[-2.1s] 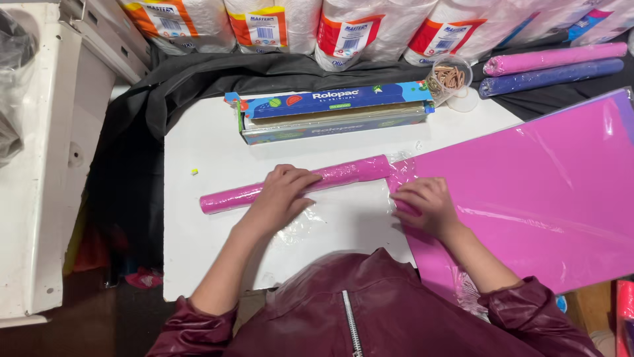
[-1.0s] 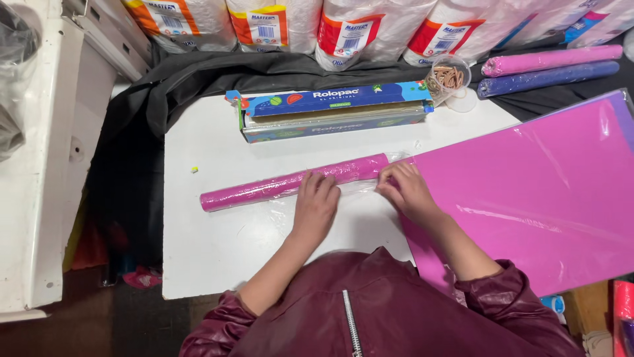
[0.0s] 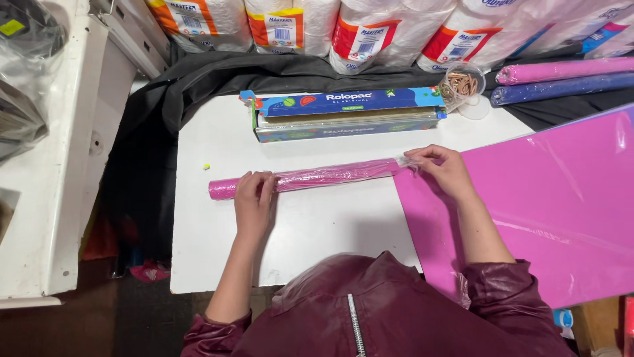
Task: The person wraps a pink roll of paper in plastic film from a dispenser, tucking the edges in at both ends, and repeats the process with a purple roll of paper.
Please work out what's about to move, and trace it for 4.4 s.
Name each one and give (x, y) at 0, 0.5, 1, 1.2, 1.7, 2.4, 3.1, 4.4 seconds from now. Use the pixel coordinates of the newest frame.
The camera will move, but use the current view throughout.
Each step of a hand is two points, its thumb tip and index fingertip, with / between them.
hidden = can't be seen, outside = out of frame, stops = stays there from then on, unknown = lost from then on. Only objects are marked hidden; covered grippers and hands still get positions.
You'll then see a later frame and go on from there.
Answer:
pink paper roll: (305, 178) (304, 180) (303, 182) (303, 182) (307, 196) (306, 193) (300, 196) (301, 204)
clear plastic film piece: (339, 173) (339, 172) (341, 171) (341, 167) (345, 191) (344, 181) (338, 187) (346, 192)
left hand: (273, 178)/(272, 186) (288, 174)/(277, 175) (284, 173)/(277, 179) (284, 171)/(277, 175) (293, 200)/(289, 195) (289, 186)/(288, 187) (277, 193)/(282, 193) (300, 212)/(307, 192)
right hand: (413, 160)/(412, 160) (403, 149)/(403, 151) (408, 153)/(406, 156) (403, 145)/(404, 149) (401, 181)/(402, 178) (404, 168)/(406, 161) (399, 170)/(394, 165) (400, 182)/(400, 173)

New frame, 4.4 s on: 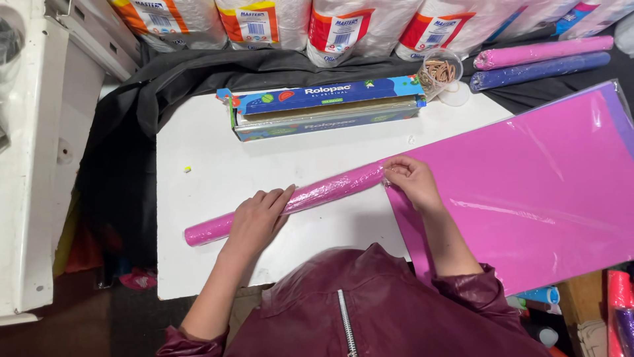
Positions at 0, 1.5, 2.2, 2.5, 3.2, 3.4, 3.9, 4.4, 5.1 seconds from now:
pink paper roll: (287, 203) (295, 200) (309, 207) (318, 204) (551, 94) (558, 63) (564, 78) (557, 86) (557, 86)
purple sheets in clear plastic sleeve: hidden hidden hidden hidden hidden hidden hidden (532, 191) (518, 190)
clear plastic film piece: (332, 188) (339, 177) (347, 192) (353, 193) hidden hidden hidden hidden hidden
left hand: (287, 211)/(292, 190) (298, 211)/(299, 184) (296, 225)/(297, 205) (291, 222)/(293, 200) (286, 219)/(261, 182) (270, 233)/(249, 204) (262, 234)/(242, 206) (360, 232)/(360, 204) (404, 212)/(393, 224)
right hand: (385, 175)/(385, 165) (389, 164)/(390, 152) (389, 160)/(389, 166) (392, 177)/(391, 165) (503, 135)/(513, 134) (504, 94)/(517, 101) (478, 116)/(486, 117) (405, 213)/(412, 207) (597, 245)/(610, 271)

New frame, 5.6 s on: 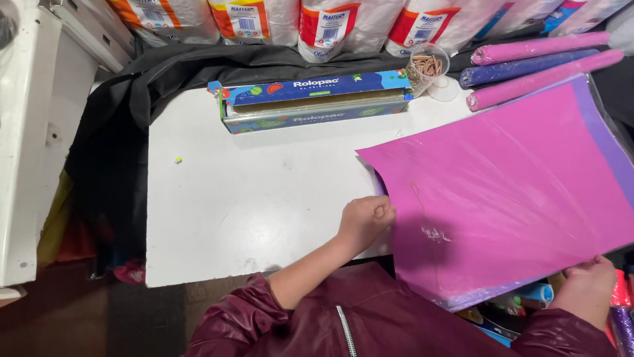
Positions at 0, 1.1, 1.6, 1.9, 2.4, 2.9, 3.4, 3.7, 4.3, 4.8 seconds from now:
pink paper sheet: (500, 188) (482, 218) (320, 203) (299, 204) (226, 177) (196, 124) (301, 116) (300, 120) stops
purple sheets in clear plastic sleeve: (515, 186) (534, 208) (538, 190) (524, 187) stops
left hand: (388, 210)/(374, 218) (350, 214)/(352, 223) (176, 173)/(168, 185) (143, 152)/(146, 139) (25, 107)/(28, 87) unknown
right hand: (596, 251)/(586, 240) (629, 239)/(617, 250) (608, 279)/(630, 257) (516, 149)/(529, 134) (330, 134)/(329, 108) (345, 102)/(347, 100) (384, 146)/(384, 151) (345, 247)/(351, 209) (373, 219)/(379, 220) (375, 222)/(376, 216)

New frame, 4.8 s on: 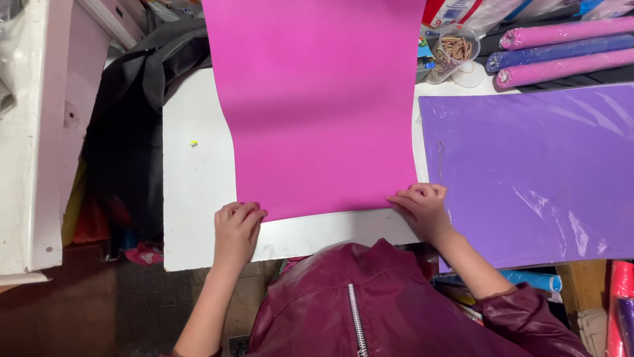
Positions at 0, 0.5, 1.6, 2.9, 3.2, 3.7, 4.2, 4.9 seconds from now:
pink paper sheet: (317, 104) (317, 99) (315, 91) (313, 78) (312, 74) (313, 71) (314, 76) (315, 83)
left hand: (262, 219)/(263, 215) (253, 212)/(254, 210) (248, 190)/(245, 188) (241, 170)/(238, 166) (249, 177)/(241, 167) (244, 174)/(241, 166) (240, 167)/(241, 165) (243, 173)/(238, 161)
right hand: (392, 207)/(393, 201) (402, 190)/(403, 189) (400, 175)/(402, 171) (398, 153)/(402, 147) (396, 159)/(399, 148) (397, 159)/(400, 149) (397, 151)/(401, 149) (398, 161)/(401, 151)

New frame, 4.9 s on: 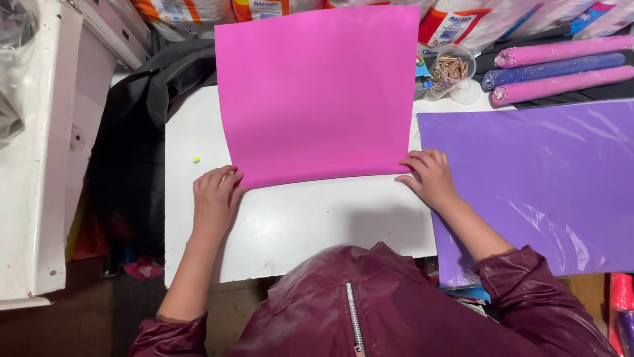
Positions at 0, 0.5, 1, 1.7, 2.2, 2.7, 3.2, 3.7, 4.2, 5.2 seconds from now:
pink paper sheet: (317, 99) (316, 106) (318, 120) (320, 132) (322, 147) (322, 139) (329, 151) (329, 166) (347, 173) (436, 76)
left hand: (246, 188)/(241, 176) (242, 176)/(240, 170) (249, 178)/(249, 171) (291, 186)/(295, 173) (308, 185)/(313, 174) (317, 171)/(322, 157) (323, 170)/(328, 135) (316, 184)/(317, 156) (325, 201)/(327, 177) (244, 138)/(223, 99)
right hand: (399, 175)/(402, 165) (401, 163)/(402, 157) (400, 164)/(400, 159) (397, 160)/(397, 157) (368, 168)/(373, 166) (347, 165)/(353, 152) (351, 164)/(352, 143) (354, 179)/(352, 158) (355, 185)/(347, 157) (427, 117)/(427, 108)

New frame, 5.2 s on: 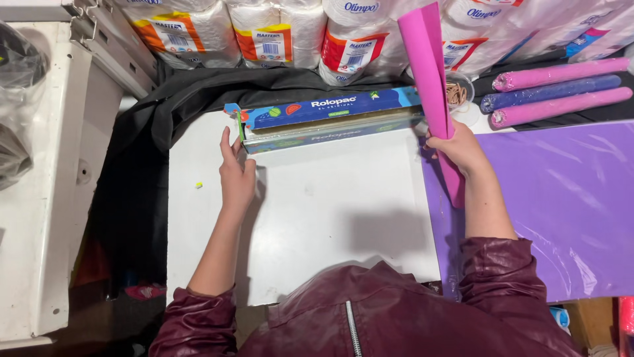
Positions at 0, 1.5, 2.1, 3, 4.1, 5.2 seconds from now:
pink paper sheet: (436, 104) (456, 112) (429, 117) (416, 130) (455, 85) (542, 98)
blue Rolopac film dispenser box: (331, 120) (328, 121) (327, 121) (318, 127) stops
clear plastic film piece: hidden hidden hidden hidden (323, 120) (334, 105)
left hand: (247, 167)/(226, 130) (392, 126)/(390, 127) (264, 134)/(261, 129) (246, 150)/(245, 137) (207, 115)/(235, 112) (150, 147)/(197, 105)
right hand: (427, 144)/(427, 134) (433, 150)/(437, 142) (427, 156)/(429, 141) (420, 154)/(417, 129) (434, 130)/(423, 99) (495, 129)/(498, 67)

